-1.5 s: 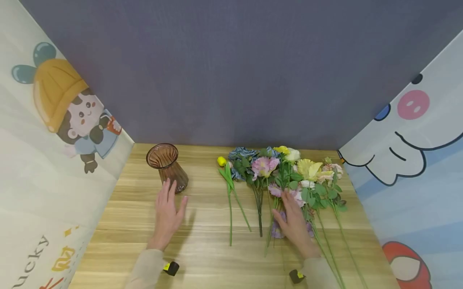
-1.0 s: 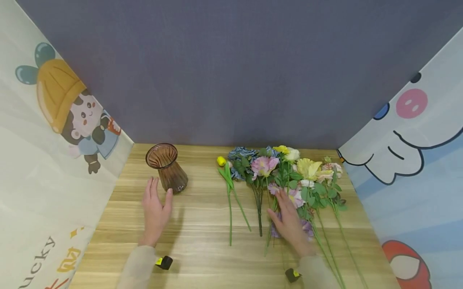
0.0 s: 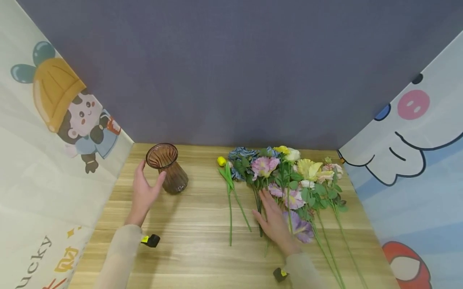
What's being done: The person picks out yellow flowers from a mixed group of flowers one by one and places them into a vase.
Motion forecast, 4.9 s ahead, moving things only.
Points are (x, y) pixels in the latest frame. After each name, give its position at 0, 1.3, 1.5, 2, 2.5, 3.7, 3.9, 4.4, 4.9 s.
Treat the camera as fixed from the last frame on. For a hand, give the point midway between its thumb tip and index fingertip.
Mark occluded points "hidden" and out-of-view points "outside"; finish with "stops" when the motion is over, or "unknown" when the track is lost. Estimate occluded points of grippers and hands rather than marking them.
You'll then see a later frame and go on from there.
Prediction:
left hand: (154, 167) (162, 162) stops
right hand: (260, 203) (239, 208) (240, 208) (239, 207) (239, 204) (237, 201) (238, 201) (239, 201) (239, 195)

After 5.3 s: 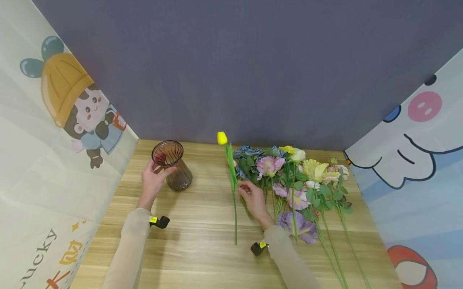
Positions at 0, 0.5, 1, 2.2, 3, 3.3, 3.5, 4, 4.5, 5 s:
yellow tulip: (231, 162) (236, 147) (239, 133) (224, 111) (199, 119) (197, 120) (197, 123) (198, 135) (198, 139) (194, 140)
right hand: (240, 188) (235, 173) (229, 160) (201, 129) (185, 135) (182, 137) (181, 140) (183, 137) (189, 134) (194, 137)

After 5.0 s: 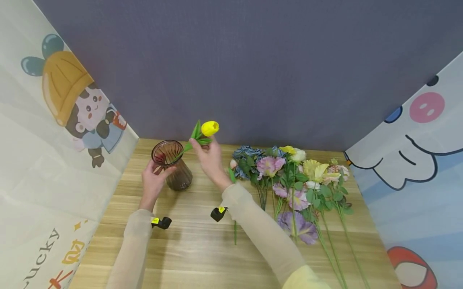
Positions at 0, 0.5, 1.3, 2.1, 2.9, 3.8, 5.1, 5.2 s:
yellow tulip: (195, 140) (187, 144) (174, 155) stops
right hand: (194, 136) (192, 138) (189, 141) (190, 150) (211, 157) (231, 170) (283, 182) (287, 184)

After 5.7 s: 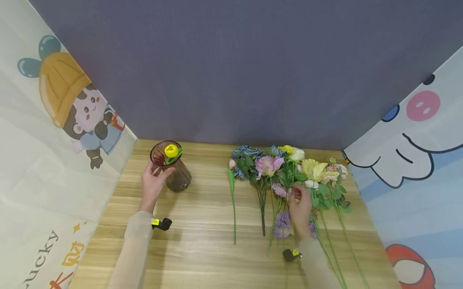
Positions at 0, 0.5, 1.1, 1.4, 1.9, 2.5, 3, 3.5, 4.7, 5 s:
pale yellow rose: (294, 173) (293, 172) (293, 173) (297, 174) (300, 167) (292, 157) (282, 156) (276, 155) (263, 145) (259, 139)
right hand: (296, 190) (294, 191) (297, 189) (298, 185) (295, 178) (286, 169) (275, 166) (267, 160) (252, 148) (249, 142)

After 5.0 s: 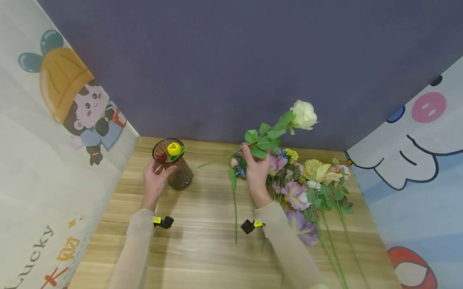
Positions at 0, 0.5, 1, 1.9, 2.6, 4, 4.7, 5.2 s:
pale yellow rose: (262, 139) (259, 129) (246, 125) (216, 130) (205, 138) (209, 138) (203, 140) (198, 143)
right hand: (251, 141) (246, 130) (233, 126) (202, 132) (192, 139) (212, 138) (208, 140) (201, 141)

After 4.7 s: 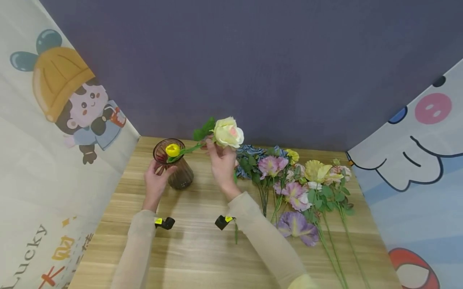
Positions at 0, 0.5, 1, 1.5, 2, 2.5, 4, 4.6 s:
pale yellow rose: (204, 140) (199, 143) (193, 149) (182, 148) (179, 150) (176, 152) (185, 154) (185, 154)
right hand: (209, 139) (203, 141) (195, 149) (200, 143) (189, 150) (186, 155) (225, 165) (236, 170)

